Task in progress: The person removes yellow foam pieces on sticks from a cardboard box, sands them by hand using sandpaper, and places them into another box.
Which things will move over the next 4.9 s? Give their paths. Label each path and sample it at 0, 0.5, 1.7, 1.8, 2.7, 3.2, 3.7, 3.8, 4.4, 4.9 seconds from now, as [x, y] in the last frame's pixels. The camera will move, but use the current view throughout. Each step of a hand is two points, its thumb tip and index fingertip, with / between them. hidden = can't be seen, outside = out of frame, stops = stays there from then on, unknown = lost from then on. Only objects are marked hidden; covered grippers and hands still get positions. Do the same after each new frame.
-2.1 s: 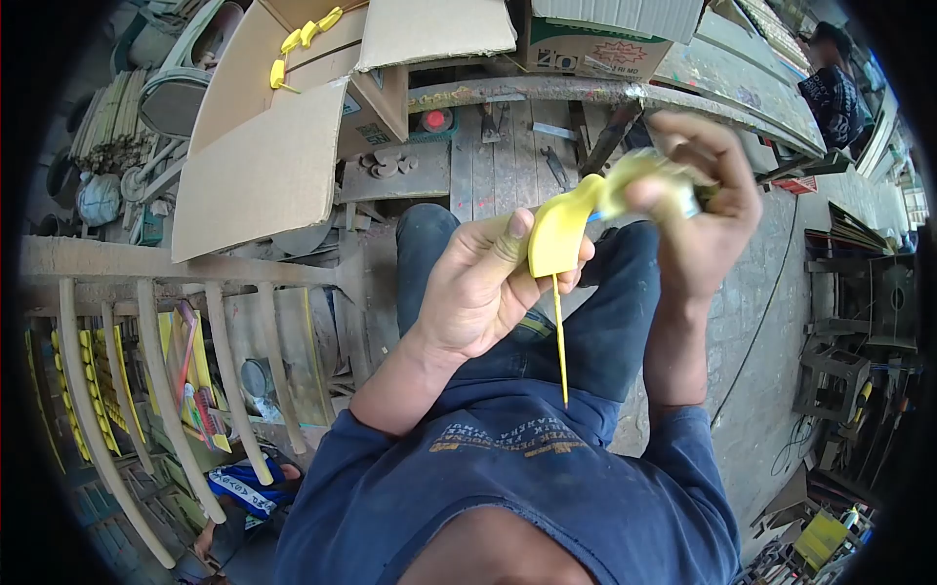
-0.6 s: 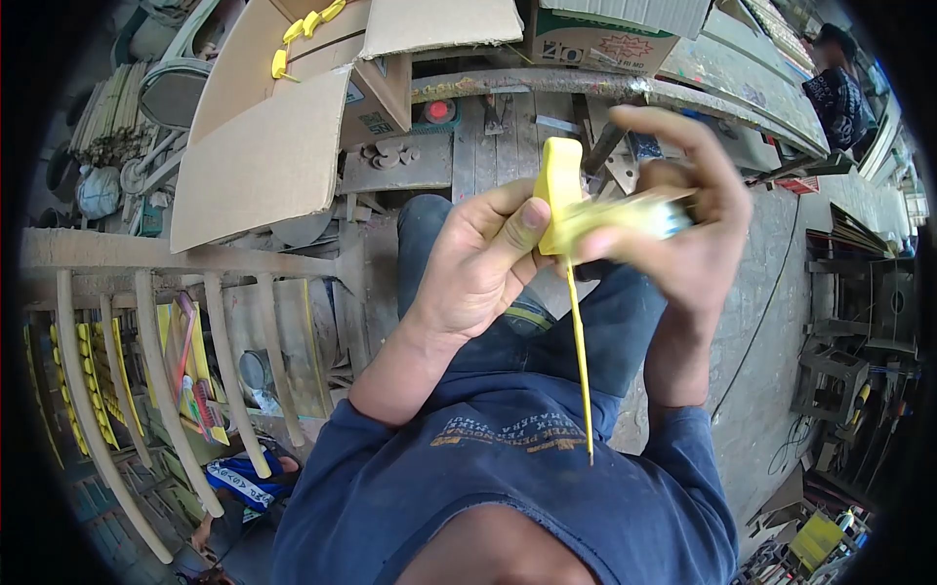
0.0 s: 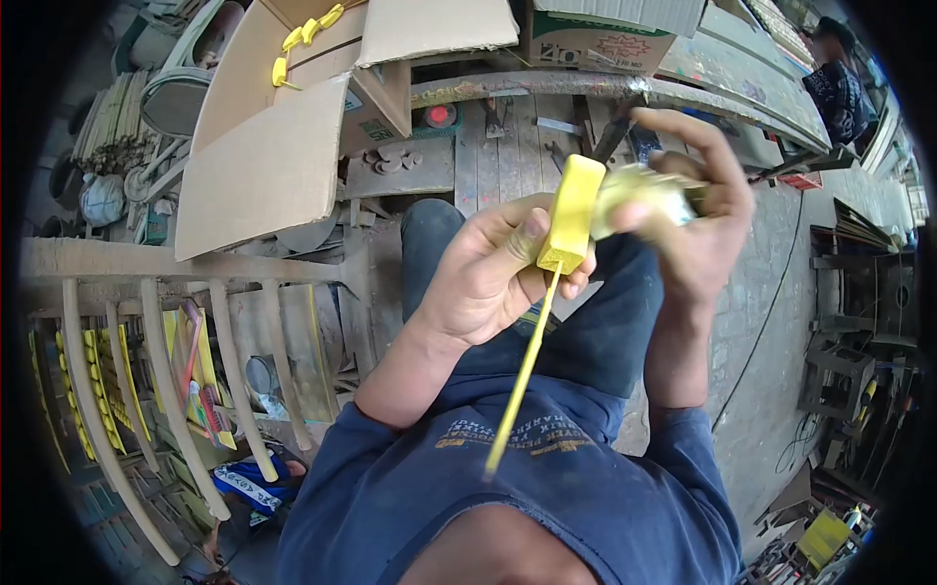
yellow foam piece on yellow stick: [571, 214] [581, 235] [580, 217] [578, 219] [580, 238] [578, 242] [561, 193] [562, 199] [516, 175] [549, 227]
piece of sandpaper: [644, 197] [662, 140] [642, 217] [623, 220] [665, 153] [629, 170] [724, 207] [730, 219] [686, 330] [605, 254]
left hand: [518, 214]/[584, 210] [554, 238]/[584, 183] [564, 219]/[567, 164] [567, 233]/[577, 172] [577, 243]/[612, 212] [589, 279]/[576, 212] [554, 215]/[537, 158] [552, 221]/[543, 168] [484, 172]/[502, 124] [544, 200]/[562, 173]
right hand: [603, 201]/[643, 115] [633, 137]/[660, 89] [616, 218]/[656, 164] [588, 223]/[645, 155] [636, 145]/[679, 120] [598, 168]/[638, 113] [664, 196]/[662, 181] [703, 218]/[696, 202] [636, 314]/[645, 303] [613, 246]/[630, 228]

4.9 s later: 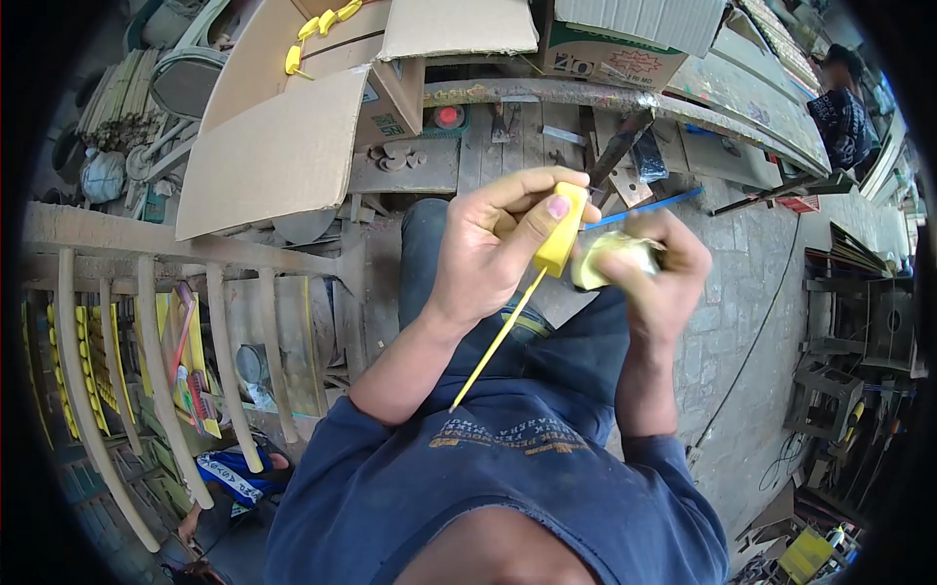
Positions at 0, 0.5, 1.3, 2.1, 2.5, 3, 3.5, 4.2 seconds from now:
piece of sandpaper: [612, 259] [676, 166] hidden hidden hidden hidden hidden hidden
left hand: [558, 203]/[576, 179] [559, 221]/[565, 178] [94, 242]/[126, 137] [442, 130]/[463, 93] [472, 111]/[481, 76] [476, 29]/[475, 12] [474, 5]/outside outside
right hand: [622, 251]/[636, 237] [635, 186]/[658, 163] outside unknown

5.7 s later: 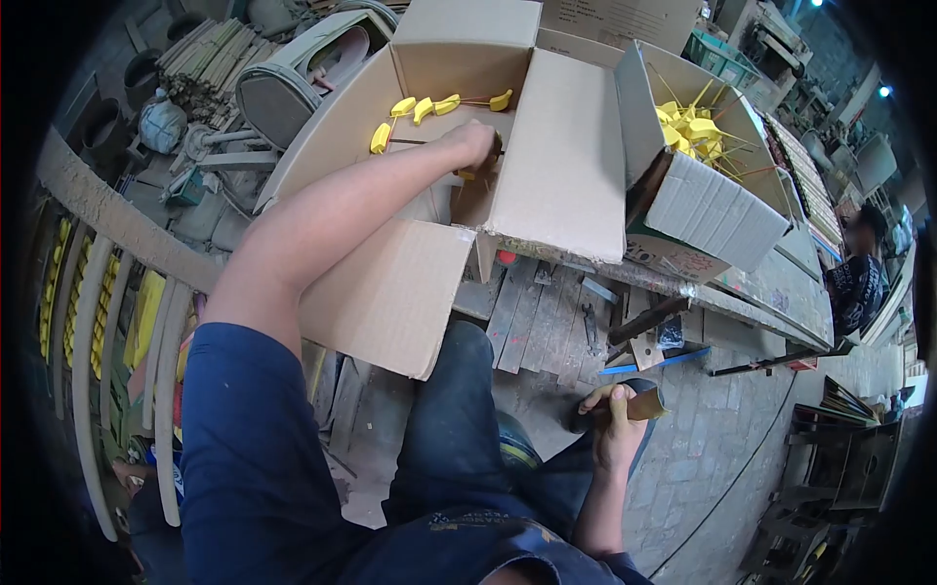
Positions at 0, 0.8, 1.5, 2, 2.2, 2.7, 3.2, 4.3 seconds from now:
piece of sandpaper: [644, 404] [647, 395] [448, 44] [422, 68] [457, 63] [582, 124] [577, 124] [627, 145]
bunch of yellow foam pieces on sticks: [473, 170] [477, 101] [438, 87] [410, 93] [442, 90] [581, 142] hidden [593, 131]
left hand: [474, 165]/[479, 156] [475, 116]/[484, 107] [432, 97]/[434, 87] [413, 83]/[382, 52] [407, 57]/[380, 53] [442, 245]/[447, 201] [439, 245]/[453, 189] [456, 108]/[447, 100]
right hand: [614, 386]/[610, 406] [600, 368]/[619, 400] [408, 74]/[419, 94] [403, 101]/[419, 103] [441, 108]/[464, 105] [605, 148]/[611, 142] [579, 147]/[609, 141] [603, 150]/[626, 121]

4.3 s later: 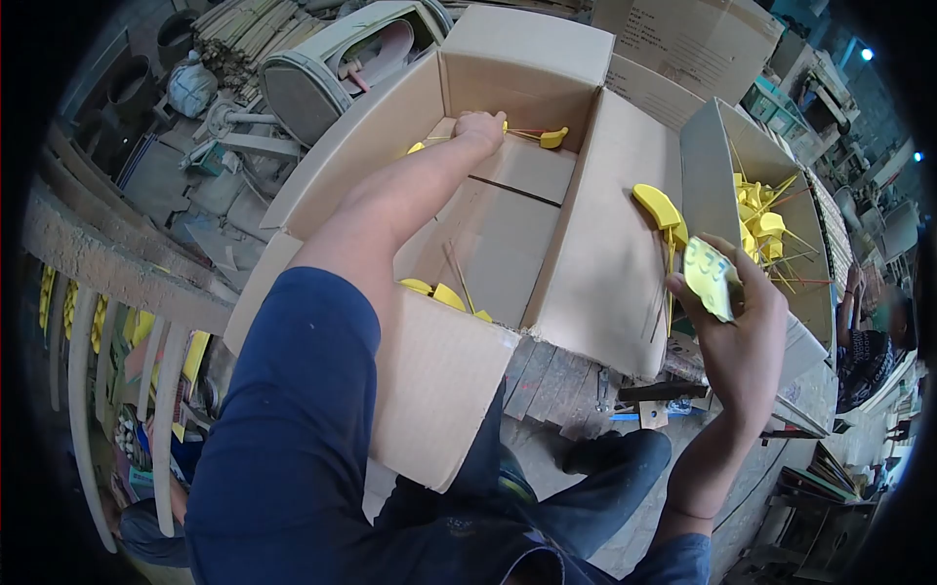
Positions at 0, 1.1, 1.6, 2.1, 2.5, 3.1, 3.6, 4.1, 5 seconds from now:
piece of sandpaper: [709, 278] [699, 276] [713, 307] [711, 335] [781, 530] [751, 527] [761, 508] [703, 502] [653, 400]
yellow foam piece on yellow stick: hidden [534, 188] [625, 230] [632, 223] stops
yellow foam piece on red-tipped stick: hidden [581, 152] [659, 215] [709, 376] [717, 515] [695, 536] [676, 532] [647, 501] [630, 410]
left hand: [503, 135]/[494, 123] [597, 142]/[570, 161] [675, 219]/[626, 226] [703, 196]/[633, 206] [783, 506]/[747, 481] [715, 518]/[722, 514] outside/[699, 504] [639, 541]/[668, 483] [637, 420]/[639, 400]
right hand: [682, 281]/[714, 243] [670, 291]/[705, 265] [670, 329]/[695, 324] [668, 353]/[698, 327] [775, 499]/[760, 503] [742, 505]/[728, 508] [735, 516]/[744, 497] [689, 491]/[685, 484] [646, 423]/[655, 403]

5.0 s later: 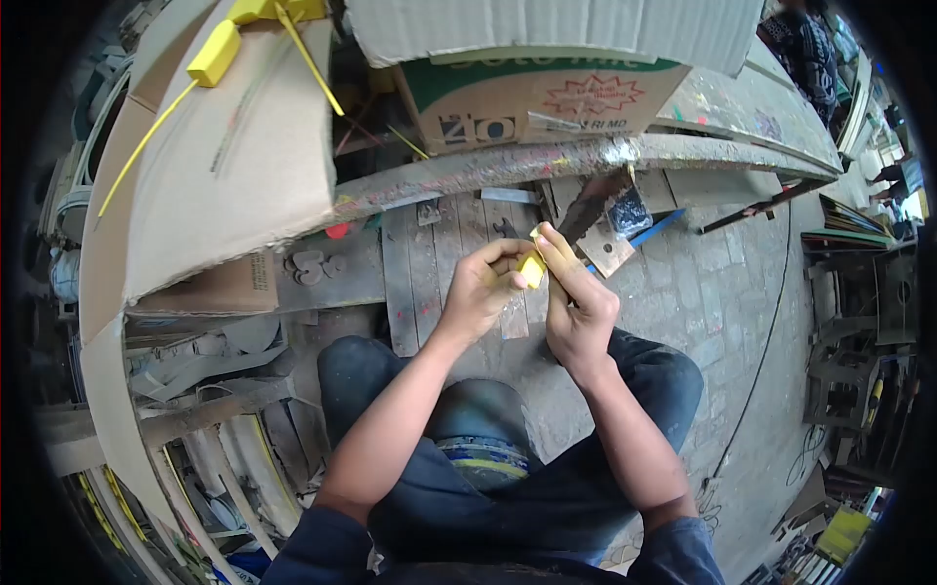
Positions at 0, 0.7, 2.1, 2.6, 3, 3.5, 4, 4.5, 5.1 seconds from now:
piece of sandpaper: [540, 235] [518, 245] [546, 273] [537, 270] [540, 268] [539, 268] [544, 269] [537, 278] [569, 265]
left hand: [532, 281]/[531, 247] [533, 286]/[517, 243] [543, 315]/[535, 249] [543, 313]/[537, 250] [542, 307]/[534, 248] [538, 312]/[533, 249] [543, 312]/[539, 252] [543, 310]/[533, 242] [540, 295]/[540, 235]
right hand: [560, 275]/[542, 237] [541, 288]/[520, 244] [539, 283]/[569, 283] [532, 281]/[559, 286] [533, 278]/[565, 282] [534, 274]/[565, 282] [534, 279]/[562, 281] [533, 285]/[565, 282] [558, 267]/[584, 274]

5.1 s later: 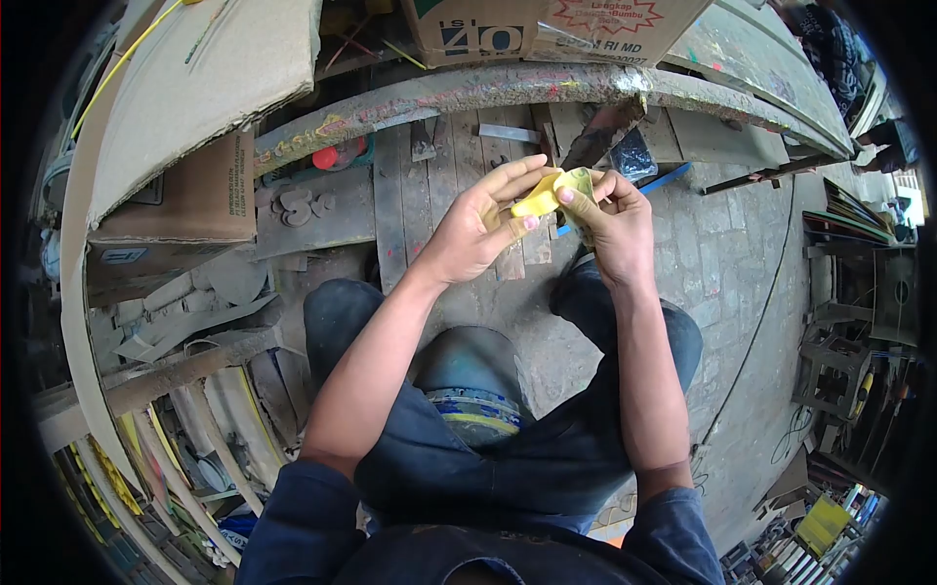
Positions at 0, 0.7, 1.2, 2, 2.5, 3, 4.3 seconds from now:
piece of sandpaper: [575, 193] [584, 189] [552, 214] [577, 182] [555, 195] [546, 203] [580, 193]
yellow foam piece on red-tipped stick: [539, 196] [540, 194] [530, 224] [539, 216] [527, 217] [521, 213] [506, 190]
left hand: [543, 222]/[544, 160] [541, 220]/[536, 153] [539, 237]/[530, 160] [538, 239]/[528, 155] [533, 231]/[528, 170] [534, 235]/[528, 166] [494, 168]/[525, 176]
right hand: [563, 194]/[591, 204] [564, 185]/[591, 194] [540, 223]/[577, 227] [570, 185]/[599, 201] [547, 204]/[577, 213] [534, 212]/[567, 216] [559, 196]/[579, 203]

